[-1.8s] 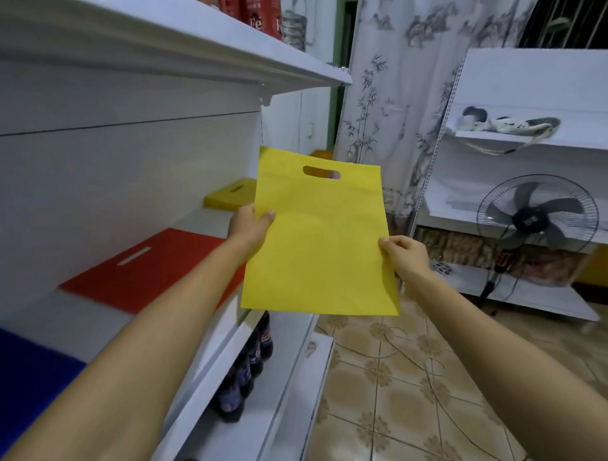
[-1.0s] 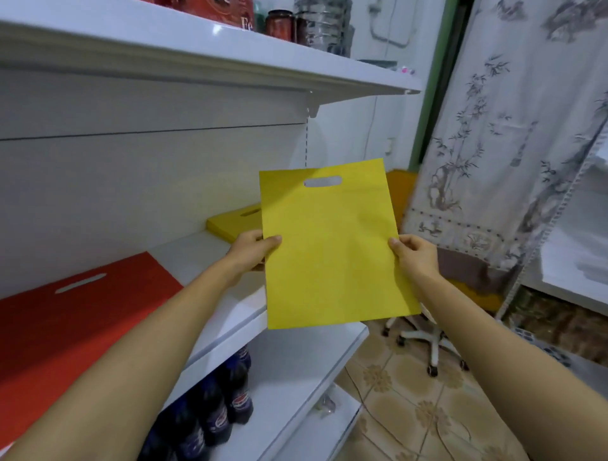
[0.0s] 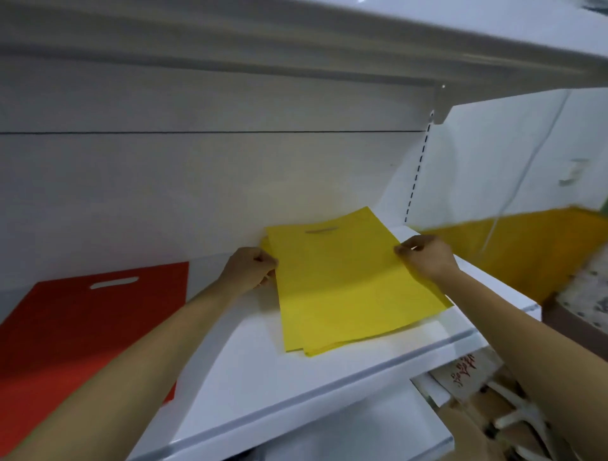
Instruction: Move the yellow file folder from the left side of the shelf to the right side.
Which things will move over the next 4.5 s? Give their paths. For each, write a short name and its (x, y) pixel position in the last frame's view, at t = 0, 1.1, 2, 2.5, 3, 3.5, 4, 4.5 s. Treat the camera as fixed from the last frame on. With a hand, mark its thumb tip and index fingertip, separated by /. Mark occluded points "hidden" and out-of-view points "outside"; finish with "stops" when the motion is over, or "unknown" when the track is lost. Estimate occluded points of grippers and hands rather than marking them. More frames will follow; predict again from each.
yellow folder with cut-out handle: (347, 280) (336, 278) (288, 284) stops
left hand: (274, 262)/(273, 269) (279, 275)/(274, 273) unknown
right hand: (396, 245)/(399, 247) (394, 266)/(392, 259) outside unknown

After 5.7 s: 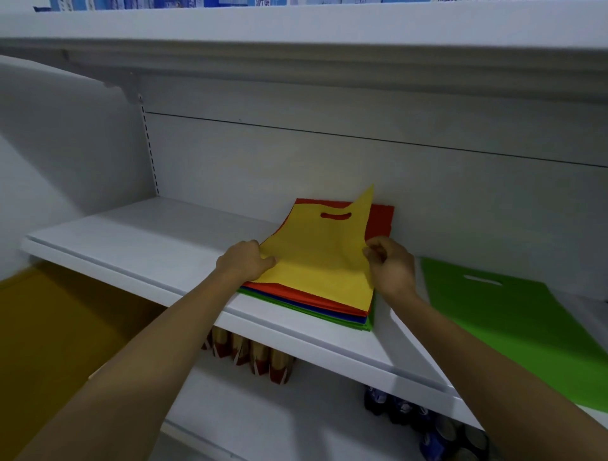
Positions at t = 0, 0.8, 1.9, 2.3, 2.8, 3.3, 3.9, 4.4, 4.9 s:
yellow folder with cut-out handle: (318, 251) (316, 247) (511, 252) outside hidden hidden hidden hidden outside
left hand: (277, 255)/(258, 253) (266, 244)/(247, 228) (425, 236)/(405, 237) outside outside unknown
right hand: (368, 247)/(365, 245) (364, 248)/(364, 244) (596, 263)/(588, 280) outside unknown

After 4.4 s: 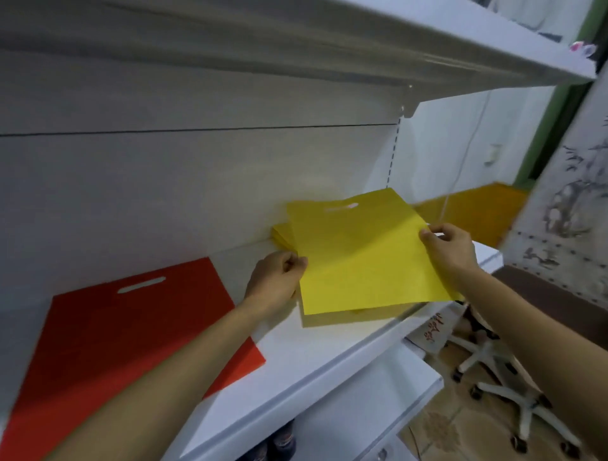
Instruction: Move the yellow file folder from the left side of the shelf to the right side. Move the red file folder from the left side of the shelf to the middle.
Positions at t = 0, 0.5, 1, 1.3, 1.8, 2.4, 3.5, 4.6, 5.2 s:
left hand: (304, 257)/(290, 278) (327, 259)/(319, 274) (314, 264)/(312, 261) (320, 264)/(315, 262) (342, 265)/(312, 270) (263, 272)/(239, 259) unknown
right hand: (422, 228)/(420, 231) (396, 228)/(395, 230) (398, 228)/(393, 228) (398, 229)/(392, 228) (395, 236)/(391, 231) (313, 237)/(306, 219) unknown

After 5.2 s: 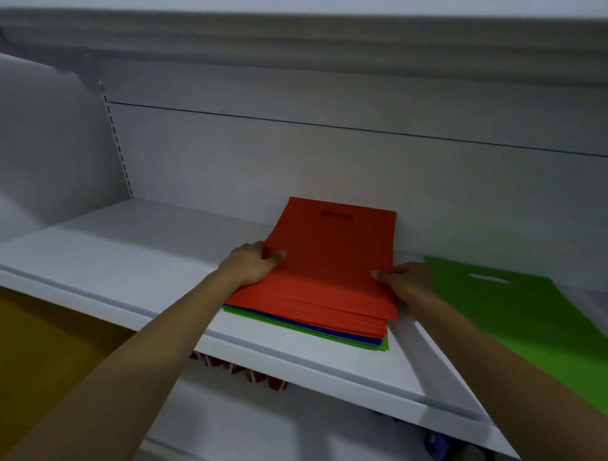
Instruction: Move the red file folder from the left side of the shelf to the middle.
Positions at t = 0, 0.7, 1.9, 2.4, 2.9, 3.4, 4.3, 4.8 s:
red folder with cut-out handle: (325, 261) (437, 256) outside outside outside outside outside outside
left hand: (286, 250)/(268, 247) (376, 235)/(362, 230) outside outside outside outside outside unknown
right hand: (366, 274)/(377, 276) (510, 257)/(507, 255) unknown

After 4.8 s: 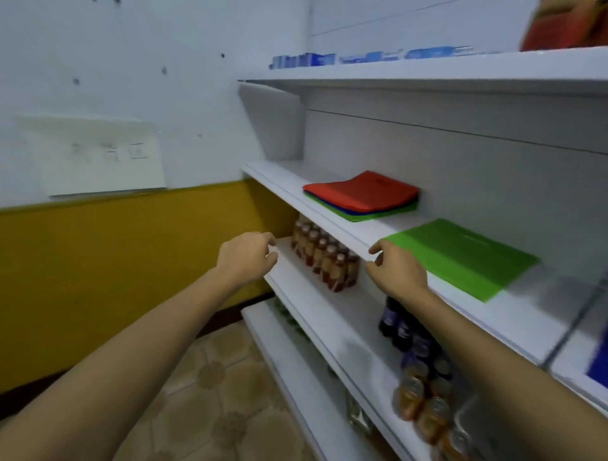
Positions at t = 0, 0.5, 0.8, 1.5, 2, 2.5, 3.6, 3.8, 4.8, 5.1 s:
red folder with cut-out handle: (363, 191) (363, 191) (363, 191) (363, 191) (359, 202) (370, 193) outside outside outside outside
left hand: (278, 245)/(276, 237) (250, 230)/(250, 226) (278, 197)/(280, 198) (331, 176)/(331, 173) (345, 188)/(348, 182) (359, 177)/(362, 169) outside outside outside outside
right hand: (370, 261)/(371, 249) (323, 235)/(321, 231) (351, 212)/(350, 209) (387, 205)/(387, 212) (378, 203)/(392, 207) (395, 188)/(392, 183) outside outside unknown

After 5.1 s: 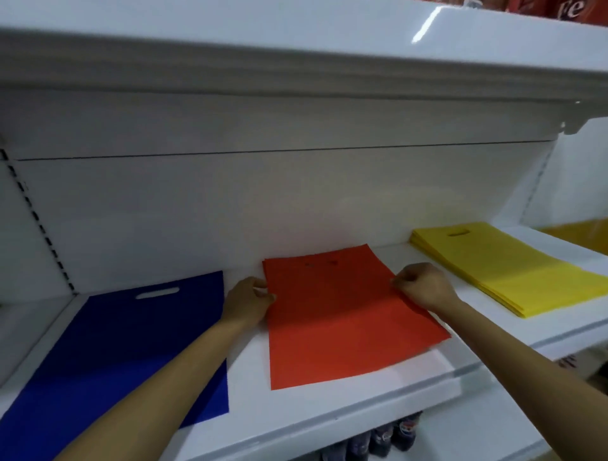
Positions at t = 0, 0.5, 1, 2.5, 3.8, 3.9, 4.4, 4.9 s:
red folder with cut-out handle: (340, 312) (343, 310) (341, 306) hidden hidden hidden (260, 318) (260, 318)
left hand: (276, 293)/(267, 283) (285, 302)/(272, 287) (281, 297)/(272, 290) unknown

